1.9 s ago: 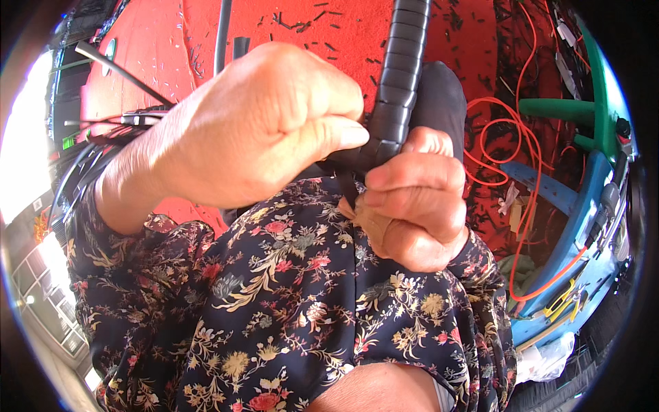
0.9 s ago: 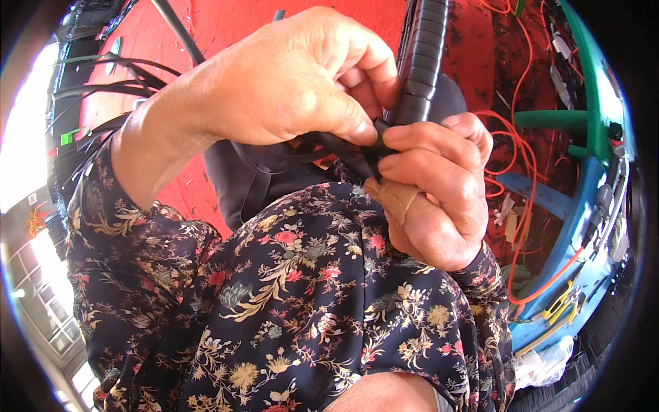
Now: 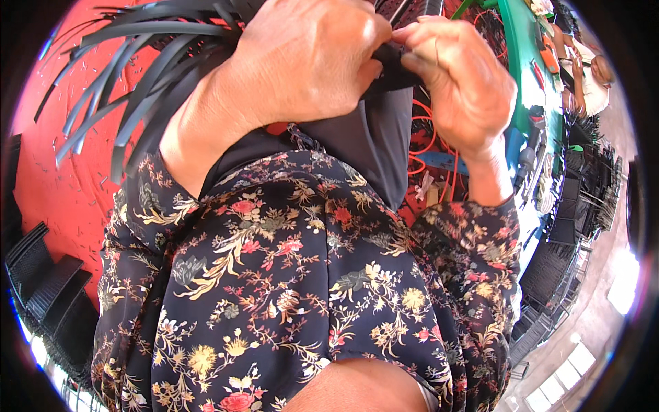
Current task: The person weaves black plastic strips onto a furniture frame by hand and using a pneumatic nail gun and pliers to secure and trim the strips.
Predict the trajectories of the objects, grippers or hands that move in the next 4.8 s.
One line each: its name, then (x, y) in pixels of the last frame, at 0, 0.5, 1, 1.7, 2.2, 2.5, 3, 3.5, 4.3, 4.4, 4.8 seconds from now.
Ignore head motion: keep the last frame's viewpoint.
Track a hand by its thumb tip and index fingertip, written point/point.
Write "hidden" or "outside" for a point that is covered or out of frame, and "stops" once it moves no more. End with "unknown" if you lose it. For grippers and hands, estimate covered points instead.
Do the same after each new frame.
black woven furniture frame: (389, 70) (403, 73) (416, 74) (330, 66) (306, 54) (289, 48) (234, 132) (277, 108) (392, 191) (394, 194) (359, 152)
left hand: (369, 70)/(366, 43) (384, 62)/(377, 39) (393, 57)/(391, 31) (337, 54)/(355, 55) (327, 45)/(343, 52) (297, 49)/(316, 55) (293, 121)/(316, 115) (328, 96)/(337, 102) (375, 167)/(377, 137) (379, 166)/(383, 139) (392, 130)/(383, 112)
right hand: (407, 52)/(414, 46) (410, 42)/(427, 38) (437, 38)/(458, 38) (385, 41)/(409, 37) (368, 40)/(397, 34) (346, 39)/(374, 34) (322, 106)/(340, 96) (366, 125)/(393, 98) (481, 214)/(509, 197) (468, 213)/(506, 199) (436, 157)/(467, 151)

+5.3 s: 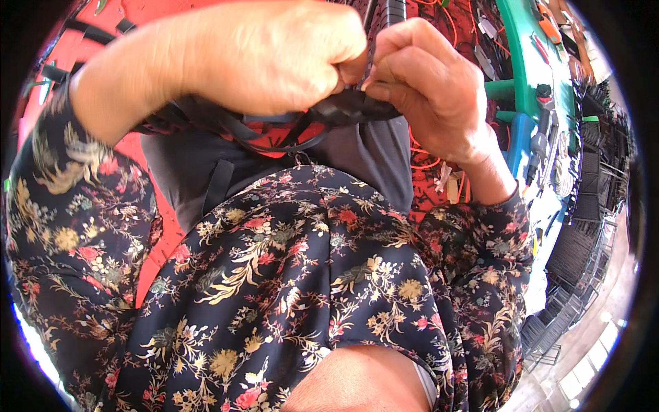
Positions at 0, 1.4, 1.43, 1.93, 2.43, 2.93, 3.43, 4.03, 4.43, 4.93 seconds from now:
black woven furniture frame: (335, 108) (346, 71) (346, 71) (367, 81) (368, 74) (364, 75) (359, 79) (349, 71) (382, 45) (388, 35)
left hand: (331, 82)/(343, 85) (335, 88)/(366, 62) (335, 89)/(368, 63) (347, 75)/(370, 50) (356, 68)/(363, 50) (349, 64)/(354, 47) (344, 64)/(346, 46) (353, 61)/(356, 47) (373, 27)/(376, 16) (365, 44)/(373, 27)
right hand: (376, 87)/(383, 78) (370, 45)/(371, 42) (371, 45)/(372, 42) (372, 39)/(379, 41) (426, 33)/(432, 19) (387, 101)/(399, 78) (391, 101)/(405, 77) (341, 93)/(372, 46) (438, 53)/(466, 37) (522, 126)/(531, 135)

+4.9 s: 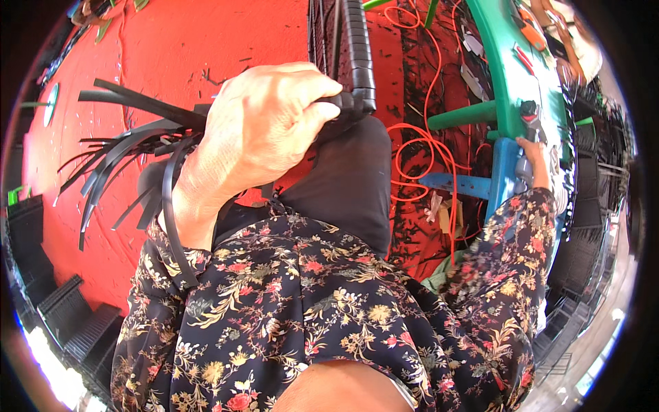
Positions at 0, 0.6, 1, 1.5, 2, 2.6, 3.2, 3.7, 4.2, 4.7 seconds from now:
black woven furniture frame: (340, 93) (338, 90) (310, 97) (307, 96) (304, 96) (319, 83) (336, 101) (336, 128) (327, 104) (311, 118)
gray pneumatic nail gun: (529, 139) (542, 126) (479, 156) (458, 156) (468, 159) (487, 161) (529, 175) (544, 175) (525, 163) (525, 163)
yellow-handled pliers: (520, 255) (520, 255) (520, 255) (520, 255) (520, 255) (520, 255) (520, 255) (520, 255) (520, 255) (507, 284)
left hand: (320, 106)/(326, 87) (326, 106)/(336, 80) (349, 89)/(378, 41) (360, 97)/(378, 46) (370, 98)/(379, 69) (365, 89)/(370, 67) (350, 107)/(360, 77) (339, 124)/(351, 86) (287, 105)/(303, 64) (307, 108)/(322, 67)
right hand: (517, 138)/(528, 145) (541, 137)/(537, 131) (485, 233)/(479, 180) (464, 233)/(455, 191) (464, 238)/(455, 188) (492, 217)/(482, 197) (518, 180)/(528, 169) (530, 173)/(555, 172) (527, 260)/(543, 263) (501, 289)/(512, 283)

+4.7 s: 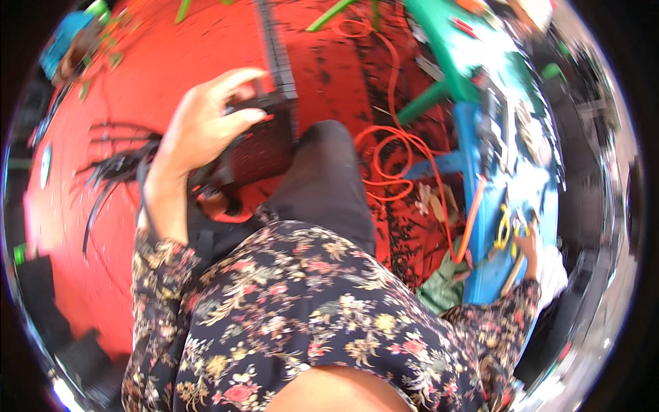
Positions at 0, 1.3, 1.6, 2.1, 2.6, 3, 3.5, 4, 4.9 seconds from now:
black woven furniture frame: (263, 124) (262, 86) (273, 78) (271, 82) (245, 109) (247, 95) (233, 64) (269, 65) (276, 64)
yellow-handled pliers: (518, 229) (318, 82) (469, 102) (505, 220) stops
left hand: (256, 116)/(259, 76) (265, 115)/(277, 74) (266, 106)/(277, 40) (261, 90)/(280, 44) (336, 231)/(348, 216) (325, 185)/(333, 165) (297, 106)/(287, 94) (298, 111)/(279, 92) (291, 117)/(297, 72)
right hand: (513, 236)/(523, 226) (356, 101)/(354, 65) (456, 115)/(468, 100) (485, 151)/(494, 134) (278, 92)/(264, 49) (296, 86)/(289, 65) (318, 74)/(317, 71) (333, 52)/(330, 67) (319, 62)/(305, 32)

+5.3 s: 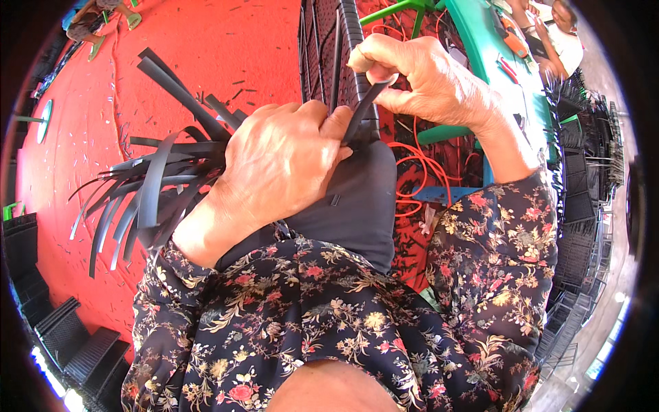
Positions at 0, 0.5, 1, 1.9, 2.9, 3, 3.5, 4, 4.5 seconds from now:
black woven furniture frame: (329, 98) (302, 75) (302, 60) (304, 55) stops
left hand: (332, 152)/(346, 116) (353, 145)/(343, 114) (351, 132)/(340, 113) (341, 120)/(332, 106) (341, 119)/(332, 105) (341, 119)/(332, 105) (342, 118)/(331, 108) (339, 118)/(330, 106) (341, 114)/(331, 104)
right hand: (375, 90)/(361, 65) (371, 95)/(379, 79) (384, 98)/(385, 78) (359, 103)/(359, 95) (356, 107)/(355, 95) (355, 106)/(355, 93) (357, 107)/(356, 97) (355, 105)/(356, 93) (356, 103)/(358, 92)

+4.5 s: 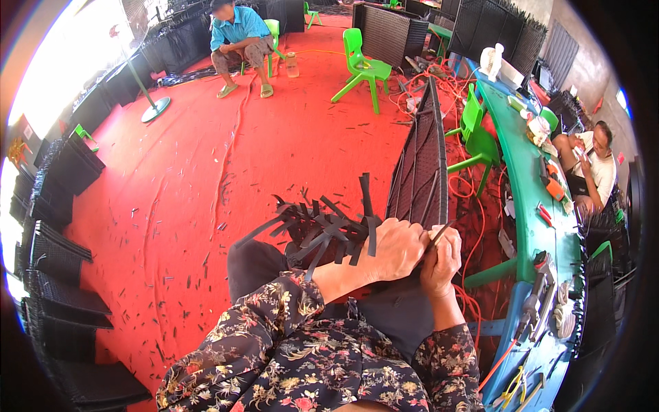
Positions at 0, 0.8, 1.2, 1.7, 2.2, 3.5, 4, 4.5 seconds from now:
black woven furniture frame: (410, 203) (410, 202) (410, 203) (410, 203) (411, 205) (405, 208) (402, 210) (410, 230)
left hand: (422, 249)/(416, 242) (423, 257)/(415, 243) (423, 259)/(415, 246) (422, 262)/(419, 246) (422, 261)/(418, 247) (420, 265)/(413, 251) (417, 268)/(410, 254) (419, 272)/(411, 258)
right hand: (432, 245)/(435, 238) (455, 199)/(469, 186) (427, 193)/(443, 181) (433, 194)/(440, 181) (427, 200)/(436, 186) (423, 202)/(429, 193) (421, 206)/(425, 197) (442, 209)/(446, 198)

